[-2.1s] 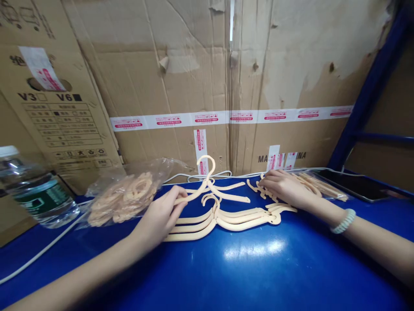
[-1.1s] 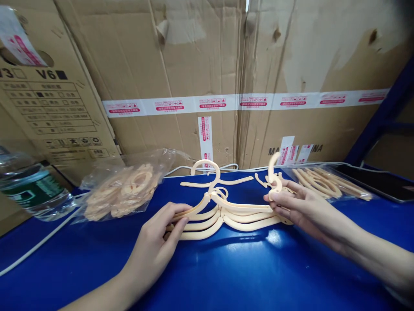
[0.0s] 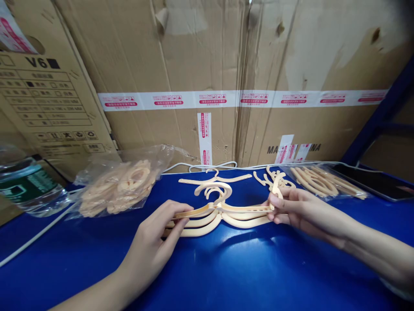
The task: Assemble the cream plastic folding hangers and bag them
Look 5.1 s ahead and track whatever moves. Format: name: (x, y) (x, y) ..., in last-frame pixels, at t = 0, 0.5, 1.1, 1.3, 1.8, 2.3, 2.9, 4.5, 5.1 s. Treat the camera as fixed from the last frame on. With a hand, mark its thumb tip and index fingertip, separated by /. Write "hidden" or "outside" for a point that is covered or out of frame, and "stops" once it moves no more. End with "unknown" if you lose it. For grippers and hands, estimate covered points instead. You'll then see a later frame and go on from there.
cream plastic folding hanger: (217, 206) (216, 193) (211, 189) (205, 186) (221, 215) (219, 225) (217, 214) stops
stack of three cream folding hangers: (220, 214) (220, 214) (220, 214) (220, 214) (220, 214) (220, 214) (219, 203) stops
cream curved hanger end piece: (276, 187) (286, 184) (284, 180) (286, 183) (303, 181) (293, 221) (284, 215) (293, 218) (293, 218)
left hand: (185, 217)/(193, 214) (189, 218)/(196, 215) (188, 219)/(189, 215) (186, 217)/(187, 213) (184, 229)/(192, 229) (185, 241)/(193, 245) (183, 227)/(189, 232) (185, 232)/(195, 237) (186, 233)/(195, 238)
right hand: (268, 198)/(272, 207) (268, 198)/(273, 203) (271, 191)/(268, 193) (271, 194)/(269, 197) (297, 179)/(292, 183) (292, 223)/(292, 222) (284, 212)/(289, 212) (304, 196)/(289, 190) (288, 182)/(277, 184)

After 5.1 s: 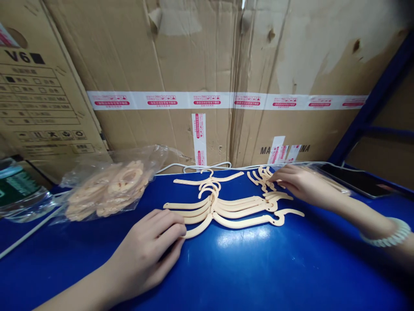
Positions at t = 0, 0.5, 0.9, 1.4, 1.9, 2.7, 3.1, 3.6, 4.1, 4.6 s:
cream plastic folding hanger: (211, 178) (211, 178) (211, 178) (211, 178) (211, 178) (212, 197) (209, 199) (211, 199) (213, 202) (207, 188)
cream curved hanger end piece: hidden hidden hidden (270, 172) (278, 173) (288, 183) (280, 185) (279, 185) (282, 182) (300, 170)
left hand: (180, 234)/(188, 239) (181, 234)/(189, 239) (181, 234)/(191, 234) (179, 191)/(185, 188) (190, 181)/(187, 180) (176, 217)/(187, 213) (176, 214)/(182, 213) (176, 213)/(184, 210) (177, 217)/(187, 213) (177, 222)/(188, 214)
right hand: (279, 181)/(269, 184) (268, 188)/(259, 188) (267, 188)/(258, 187) (278, 169)/(275, 170) (293, 167)/(280, 171) (269, 195)/(268, 193) (268, 193)/(267, 196) (268, 198)/(271, 204) (265, 196)/(270, 203) (286, 168)/(279, 173)

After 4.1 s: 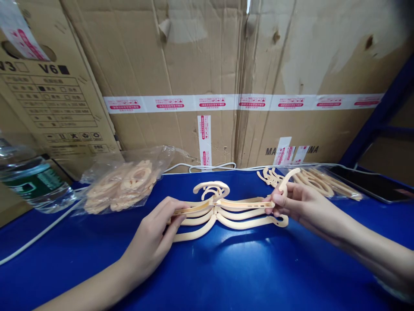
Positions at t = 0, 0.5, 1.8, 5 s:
cream plastic folding hanger: (217, 200) (211, 187) (216, 229) (227, 212)
cream curved hanger end piece: (284, 182) (303, 171) (335, 236) (335, 236)
left hand: (183, 213)/(192, 210) (183, 218)/(193, 211) (190, 262)/(193, 261) (227, 263)/(238, 224)
right hand: (268, 196)/(273, 203) (290, 168)/(282, 174) unknown

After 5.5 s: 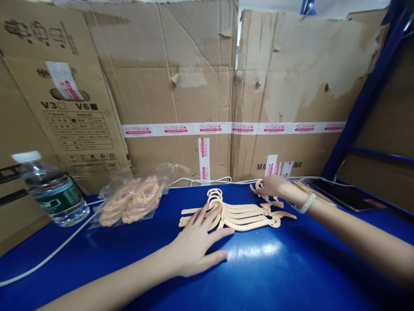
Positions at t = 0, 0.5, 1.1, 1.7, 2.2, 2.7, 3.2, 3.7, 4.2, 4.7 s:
cream plastic folding hanger: (223, 216) (223, 216) (224, 211) (223, 201) (217, 198) stops
cream plastic folding hanger: (224, 222) (224, 222) (224, 216) (224, 205) (219, 203) stops
stack of three cream folding hangers: (223, 208) (223, 208) (224, 202) (222, 194) (219, 193) stops
cream curved hanger end piece: (281, 216) (281, 216) (285, 208) (274, 203) (264, 198) stops
cream curved hanger end piece: hidden hidden hidden hidden hidden (246, 185) (241, 169) (201, 229) (191, 228) (187, 222)
pile of cream hanger end pieces: (261, 190) (247, 190) (244, 185) stops
left hand: (225, 257)/(234, 231) (225, 255)/(234, 230) (226, 247)/(234, 224) (215, 249)/(233, 229) (216, 286)/(230, 260) (211, 270)/(224, 255) (209, 250)/(217, 231) (208, 225)/(214, 225) (196, 208)/(204, 223) (204, 224)/(204, 221)
right hand: (255, 186)/(260, 184) (247, 194)/(247, 193) (242, 215)/(235, 194) (251, 195)/(245, 189) (254, 191)/(251, 189) (253, 183)/(250, 184) (252, 183)/(245, 176) (234, 236)/(214, 231) (230, 234)/(217, 206) (235, 209)/(235, 209)

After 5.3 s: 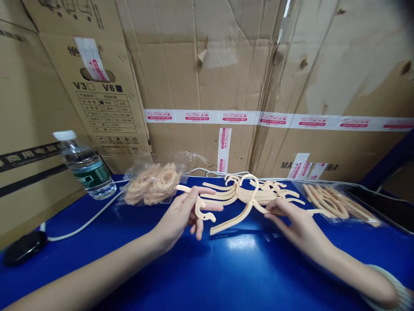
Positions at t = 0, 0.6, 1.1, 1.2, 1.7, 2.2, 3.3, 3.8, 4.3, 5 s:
cream plastic folding hanger: (253, 200) (260, 203) (266, 211) (268, 214) (263, 222) (262, 196) (244, 214) (245, 213) (243, 211) (241, 212)
cream curved hanger end piece: (317, 212) (308, 214) (309, 213) (312, 213) (320, 225) (335, 237) (311, 223) (303, 222) (294, 213) (300, 211)
cream curved hanger end piece: (197, 200) (189, 211) (194, 212) (196, 213) (191, 214) (195, 215) (189, 214) stops
left hand: (203, 185)/(214, 192) (212, 219)/(208, 218) (211, 226)/(206, 229) (212, 227)/(208, 231) (214, 225)/(200, 226) (214, 223)/(211, 232) (227, 300)/(242, 256) (221, 287)/(241, 250) (221, 286)/(238, 247) (216, 278)/(237, 262)
right hand: (268, 213)/(269, 215) (272, 215)/(267, 211) (276, 219)/(271, 216) (277, 220)/(273, 218) (276, 230)/(270, 226) (277, 217)/(271, 209) (261, 225)/(255, 226) (288, 228)/(282, 220) (286, 214)/(288, 218) (280, 184)/(280, 184)

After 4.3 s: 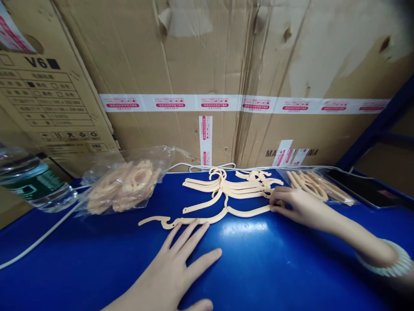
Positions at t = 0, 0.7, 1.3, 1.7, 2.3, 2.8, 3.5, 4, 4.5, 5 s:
cream plastic folding hanger: (223, 189) (223, 189) (223, 189) (223, 189) (221, 190) (237, 185) (261, 217) (264, 222) (261, 232) (245, 226)
cream curved hanger end piece: hidden hidden (252, 169) (213, 224) (168, 222) (161, 216) (163, 221) (168, 222) (168, 223) (158, 221)
left hand: (204, 296)/(222, 250) (197, 290)/(220, 268) (197, 298)/(226, 282) (210, 263)/(211, 228) (177, 217)/(175, 229) (176, 214)/(170, 218) (187, 229)/(183, 236) (188, 234)/(183, 240) (190, 233)/(185, 240) (187, 227)/(176, 234)
right hand: (272, 205)/(273, 209) (266, 174)/(265, 175) (253, 168)/(259, 169) (232, 232)/(227, 216) (244, 198)/(243, 197) (258, 198)/(260, 198) (276, 224)/(270, 222) (281, 225)/(267, 220) (277, 230)/(266, 225) (272, 242)/(260, 231)

